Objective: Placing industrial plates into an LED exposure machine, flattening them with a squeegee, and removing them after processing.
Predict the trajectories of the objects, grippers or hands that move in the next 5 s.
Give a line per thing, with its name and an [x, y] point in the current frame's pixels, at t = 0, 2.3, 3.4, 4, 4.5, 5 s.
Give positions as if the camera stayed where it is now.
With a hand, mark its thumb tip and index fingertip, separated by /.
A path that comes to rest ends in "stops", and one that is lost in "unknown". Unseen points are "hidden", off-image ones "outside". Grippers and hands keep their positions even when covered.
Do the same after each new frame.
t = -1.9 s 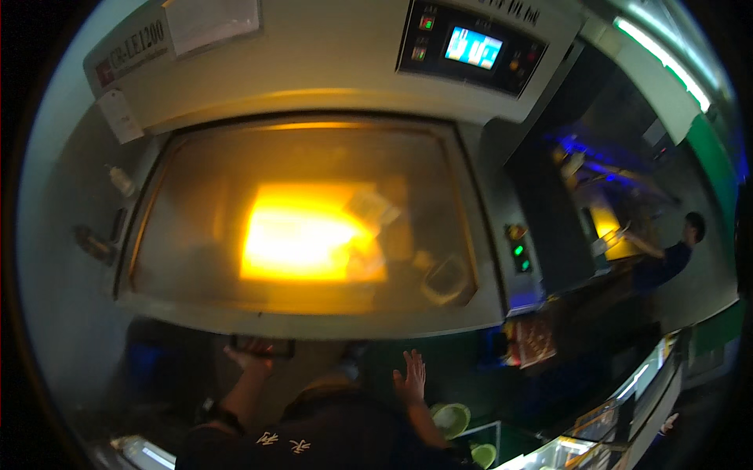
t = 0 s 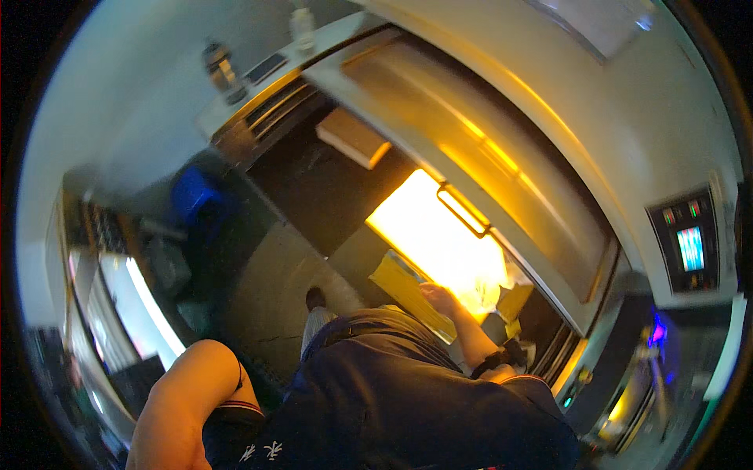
glass exposure frame with black handle: hidden [417, 120] [454, 104] [111, 434] stops
dark glossy plate: hidden [334, 139] [332, 182] [381, 150] [391, 162] [217, 425]
left hand: outside [82, 232]/[93, 224] [317, 148]/[312, 130] [323, 147]/[319, 141] [378, 172]/[376, 177] [230, 365]/[249, 377]
right hand: [422, 292]/[420, 285] [523, 292]/[554, 310] [551, 270]/[596, 300] [279, 307]/[316, 316] [222, 341]/[244, 365] [173, 374]/[182, 371]

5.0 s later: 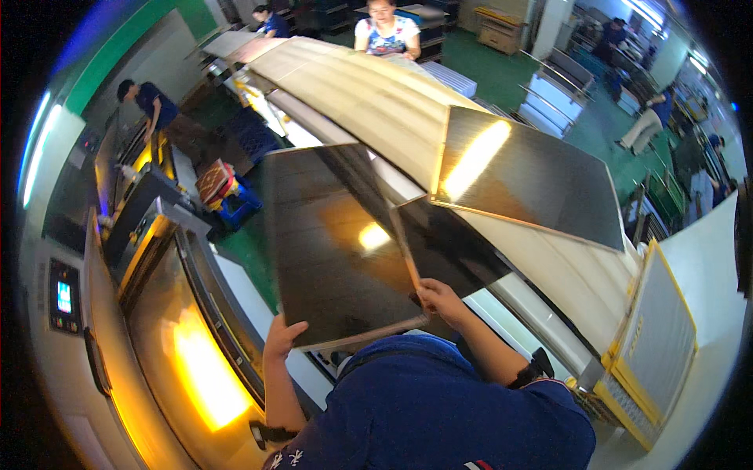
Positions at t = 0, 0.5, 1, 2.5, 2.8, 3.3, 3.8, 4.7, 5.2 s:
glass exposure frame with black handle: [118, 364] [118, 364] [118, 364] [159, 452] [187, 412] [214, 393] [231, 390] stops
yellow squeegee: hidden hidden hidden hidden hidden hidden hidden [244, 326] [253, 295]
dark glossy plate: [339, 244] [462, 264] hidden hidden hidden hidden hidden hidden hidden
dark glossy plate: [529, 176] [530, 179] [452, 221] [240, 436] [231, 447] stops
left hand: [305, 323]/[302, 305] [428, 188]/[426, 189] [368, 246]/[378, 240] [268, 414]/[258, 425] [264, 397]/[270, 403] [254, 412]/[247, 420] [260, 415]/[251, 425] [236, 352]/[231, 361] [239, 355]/[234, 365]
right hand: [422, 288]/[417, 290] [461, 299]/[454, 311] [436, 327]/[450, 336] [113, 354]/[99, 353] [184, 336]/[178, 336] [265, 321]/[262, 318] [246, 314]/[248, 312] [249, 313]/[245, 313] [252, 281]/[250, 290]

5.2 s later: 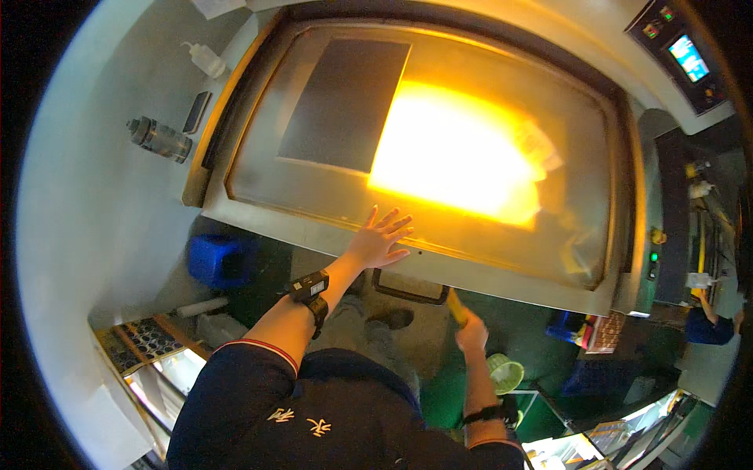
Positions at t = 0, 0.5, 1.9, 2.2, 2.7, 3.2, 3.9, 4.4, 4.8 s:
yellow squeegee: [456, 308] [391, 288] [337, 203] [338, 199] [404, 51] [383, 103] [442, 220] [460, 226] [444, 234]
left hand: [407, 252]/[410, 228] [337, 286]/[351, 257] [283, 195]/[307, 174] [286, 199]/[309, 177] [361, 57]/[379, 46] [333, 105]/[354, 89] [376, 235]/[391, 211] [395, 244]/[417, 217] [380, 248]/[399, 223]
right hand: [463, 327]/[463, 312] [431, 311]/[417, 288] [388, 220]/[374, 193] [385, 225]/[375, 194] [453, 71]/[439, 55] [440, 125]/[427, 109] [593, 246]/[605, 237] [633, 271]/[655, 282] [612, 282]/[632, 279]

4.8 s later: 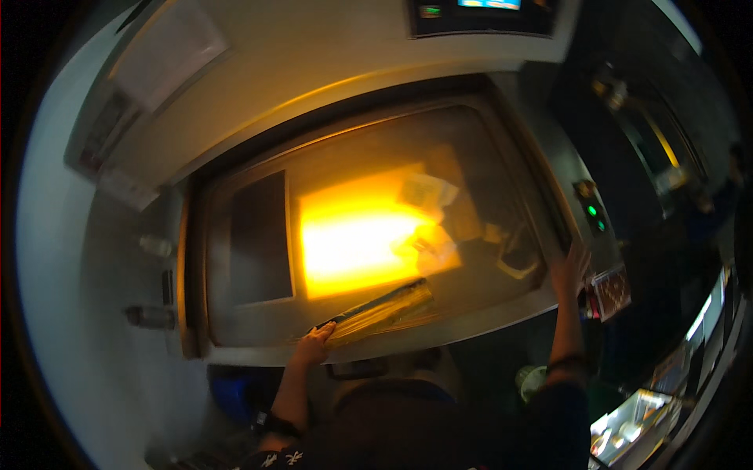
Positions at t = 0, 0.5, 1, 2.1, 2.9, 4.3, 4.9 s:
glass exposure frame with black handle: hidden hidden hidden [320, 138] [343, 193] [349, 261] [400, 250]
glass exposure frame with black handle: [371, 229] [371, 229] [355, 243] [346, 190] hidden hidden hidden
yellow squeegee: [371, 315] [270, 232] [313, 260] [369, 304] [360, 313] hidden hidden
left hand: [326, 349]/[332, 324] [243, 261]/[244, 250] [277, 280]/[289, 264] [330, 324]/[343, 303] [343, 284]/[337, 268] [370, 376]/[366, 367] [389, 350]/[383, 342]
right hand: [555, 258]/[575, 242] [418, 430]/[426, 426] [396, 379]/[412, 369] [432, 417]/[434, 412] [452, 421]/[456, 417] [387, 422]/[392, 422] [334, 437]/[341, 434]

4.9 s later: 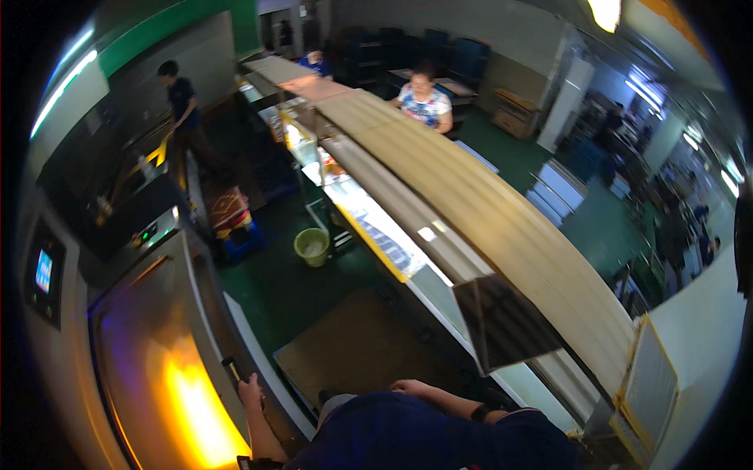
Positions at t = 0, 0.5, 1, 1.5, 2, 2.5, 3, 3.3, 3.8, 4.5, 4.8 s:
glass exposure frame with black handle: [171, 370] [178, 322] stops
left hand: [253, 373]/[253, 381] [330, 375]/[326, 365] [305, 378]/[299, 377] [292, 378]/[287, 377] [264, 366]/[260, 363] [260, 366]/[255, 363] [264, 375]/[259, 375] [264, 375]/[259, 375] [264, 374]/[259, 373] [260, 379]/[255, 378] [259, 383]/[252, 380]
right hand: [390, 392]/[390, 388] [422, 458]/[417, 464] outside outside outside outside outside outside outside [399, 444]/[399, 446] [416, 434]/[416, 436]

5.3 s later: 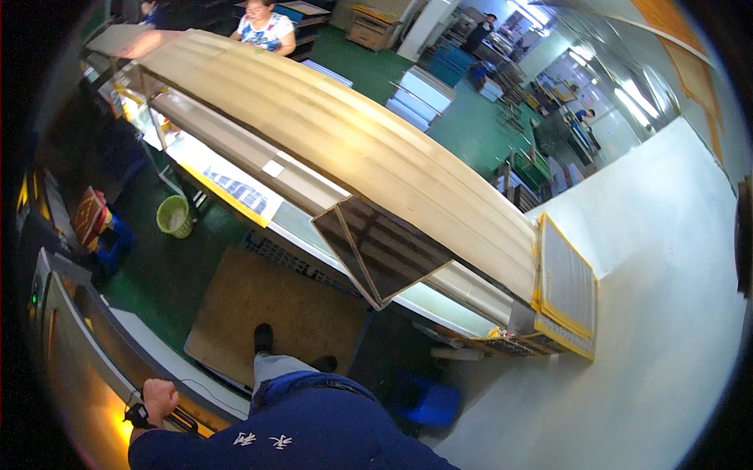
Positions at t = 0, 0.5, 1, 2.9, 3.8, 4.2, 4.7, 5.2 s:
glass exposure frame with black handle: [82, 382] [82, 382] [82, 382] hidden hidden hidden [153, 469] outside
pale patterned plate: hidden hidden [144, 48] [136, 100] hidden hidden hidden hidden
left hand: [176, 395]/[170, 395] [167, 375]/[168, 372] [191, 353]/[185, 346] unknown
right hand: [373, 423]/[374, 423] [385, 360]/[387, 359] [280, 305]/[281, 308] [178, 112]/[169, 107] [136, 411]/[131, 423] [142, 418]/[133, 431] [142, 298]/[144, 303] [140, 295]/[144, 295]

